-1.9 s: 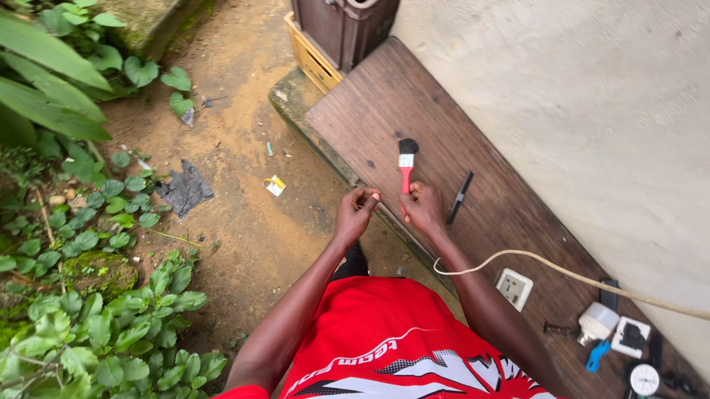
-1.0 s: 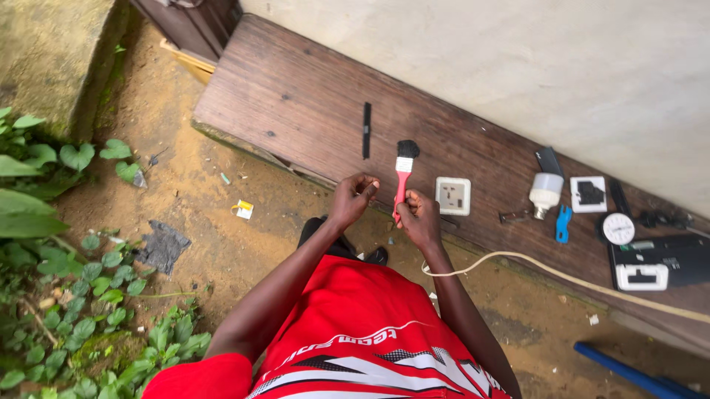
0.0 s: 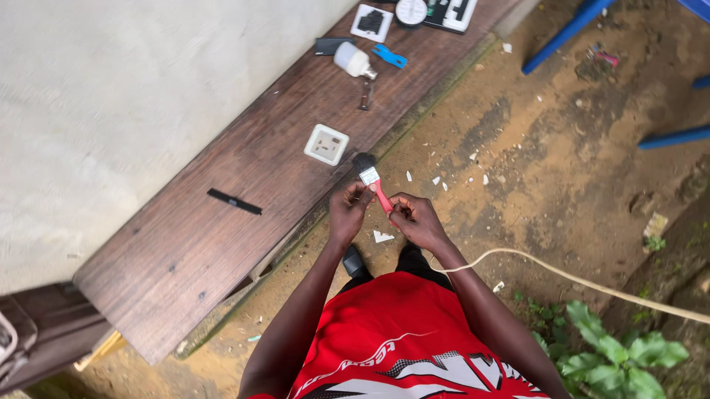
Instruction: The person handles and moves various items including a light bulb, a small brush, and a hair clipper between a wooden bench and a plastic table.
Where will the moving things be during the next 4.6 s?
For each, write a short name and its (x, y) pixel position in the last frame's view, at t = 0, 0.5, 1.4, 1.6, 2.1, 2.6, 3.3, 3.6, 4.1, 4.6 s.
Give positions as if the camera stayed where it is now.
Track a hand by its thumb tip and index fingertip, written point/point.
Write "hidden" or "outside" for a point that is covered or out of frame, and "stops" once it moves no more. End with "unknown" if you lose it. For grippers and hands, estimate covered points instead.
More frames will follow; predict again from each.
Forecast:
red-handled paintbrush: (374, 183) (438, 186) (566, 178) (586, 153) (627, 107) (673, 89) outside outside outside outside
left hand: (374, 188)/(374, 192) (456, 188)/(457, 188) (604, 172)/(599, 175) (627, 145)/(623, 147) (672, 91)/(672, 94) outside outside outside outside outside
right hand: (390, 214)/(386, 208) (471, 211)/(470, 211) (603, 198)/(601, 199) (621, 170)/(618, 172) (672, 119)/(669, 119) outside outside outside outside outside

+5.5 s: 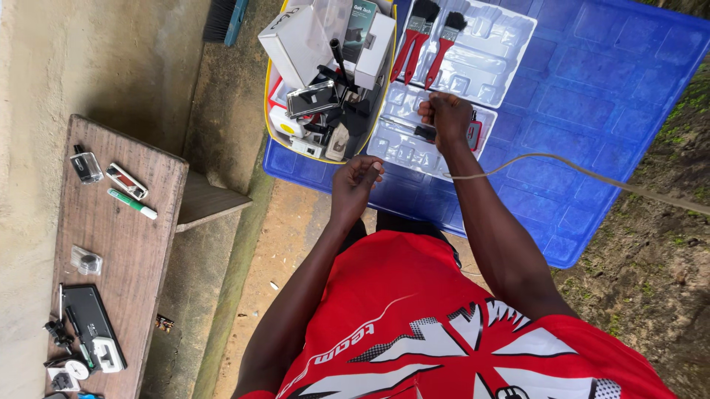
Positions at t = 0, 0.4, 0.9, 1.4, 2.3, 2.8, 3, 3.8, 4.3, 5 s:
white rectangular plastic frame: (106, 355) (106, 355) (106, 355) (106, 355) (106, 355) (106, 355) (106, 355) (106, 355) (106, 355) (207, 324)
left hand: (379, 165)/(382, 163) (385, 163)/(388, 161) (382, 170)/(385, 169) (320, 212)/(324, 208) outside/(257, 391) outside outside outside outside outside
right hand: (433, 97)/(429, 97) (405, 150)/(401, 147) (387, 161)/(387, 160) (327, 203)/(328, 198) (262, 384)/(262, 380) outside outside outside outside outside

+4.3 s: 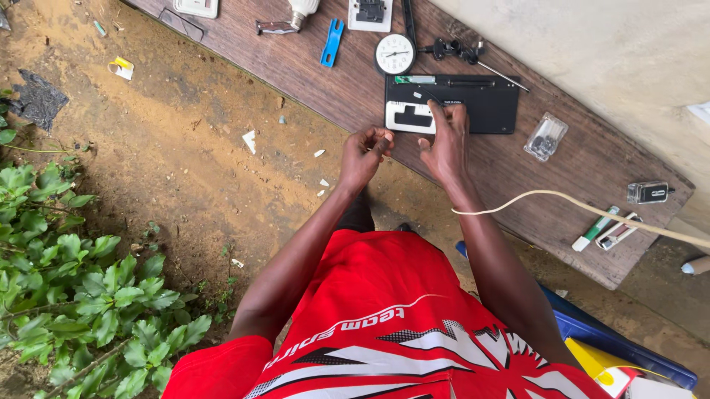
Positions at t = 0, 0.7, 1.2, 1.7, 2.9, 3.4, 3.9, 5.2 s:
white rectangular plastic frame: (410, 117) (415, 123) (416, 135) (446, 178) outside outside outside outside
left hand: (389, 138)/(391, 138) (383, 133)/(386, 130) (395, 137)/(390, 130) (427, 168)/(429, 161) outside outside outside outside
right hand: (423, 143)/(432, 103) (435, 146)/(439, 111) (423, 162)/(440, 131) (448, 192)/(463, 175) outside outside outside outside

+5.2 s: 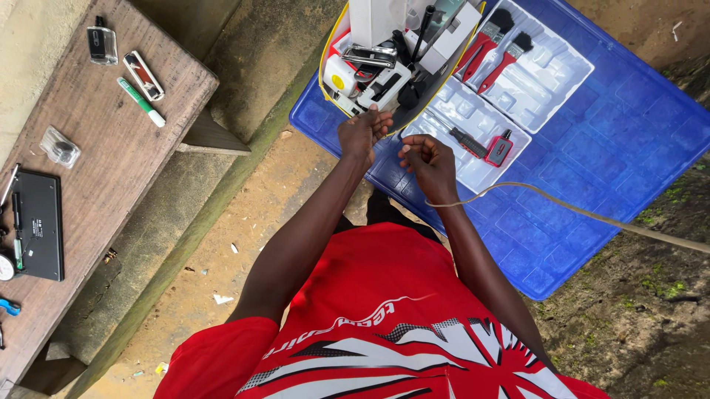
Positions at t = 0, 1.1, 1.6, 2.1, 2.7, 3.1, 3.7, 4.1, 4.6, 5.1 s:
white rectangular plastic frame: (384, 88) (375, 132) stops
white LED light bulb: outside outside outside outside outside outside outside outside (57, 351) (63, 342)
left hand: (375, 105)/(381, 113) (351, 194)/(349, 152) (332, 284)/(272, 244) (188, 387)/(137, 383) outside outside outside outside stops
right hand: (406, 148)/(404, 143) (320, 195)/(306, 166) (256, 302)/(231, 304) (165, 378)/(159, 372) outside outside outside outside outside/(41, 393) (42, 393)/(54, 387)

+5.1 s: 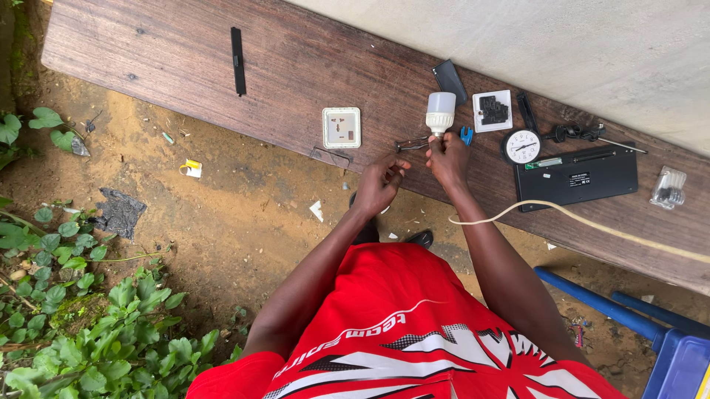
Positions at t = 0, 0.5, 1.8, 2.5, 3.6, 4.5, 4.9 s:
white LED light bulb: (440, 113) (437, 127) (573, 271) (621, 350) outside outside outside
left hand: (398, 176)/(406, 168) (401, 180)/(408, 172) (632, 333)/(632, 292) outside/(693, 383) outside outside outside
right hand: (430, 136)/(431, 143) (443, 153)/(437, 152) (612, 339)/(616, 325) outside outside outside outside

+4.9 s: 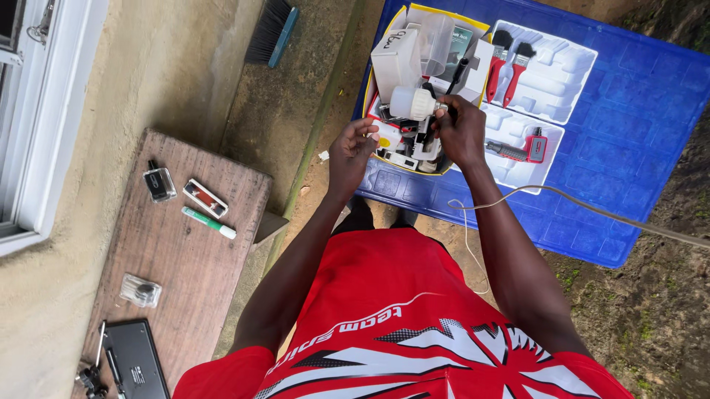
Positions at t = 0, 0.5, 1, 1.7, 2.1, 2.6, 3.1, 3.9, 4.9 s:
white LED light bulb: (414, 104) (412, 101) (386, 94) stops
left hand: (377, 138)/(371, 120) (380, 136)/(379, 124) (383, 141)/(383, 133) (372, 178)/(371, 169) (338, 234)/(335, 226) (301, 306)/(298, 298) (247, 394)/(244, 384) outside outside
right hand: (439, 112)/(439, 100) (441, 103)/(446, 97) (433, 140)/(429, 139) (409, 174)/(403, 171) (361, 230)/(356, 225) (315, 296)/(310, 293) (263, 386)/(259, 382) outside (103, 379)/(83, 355)

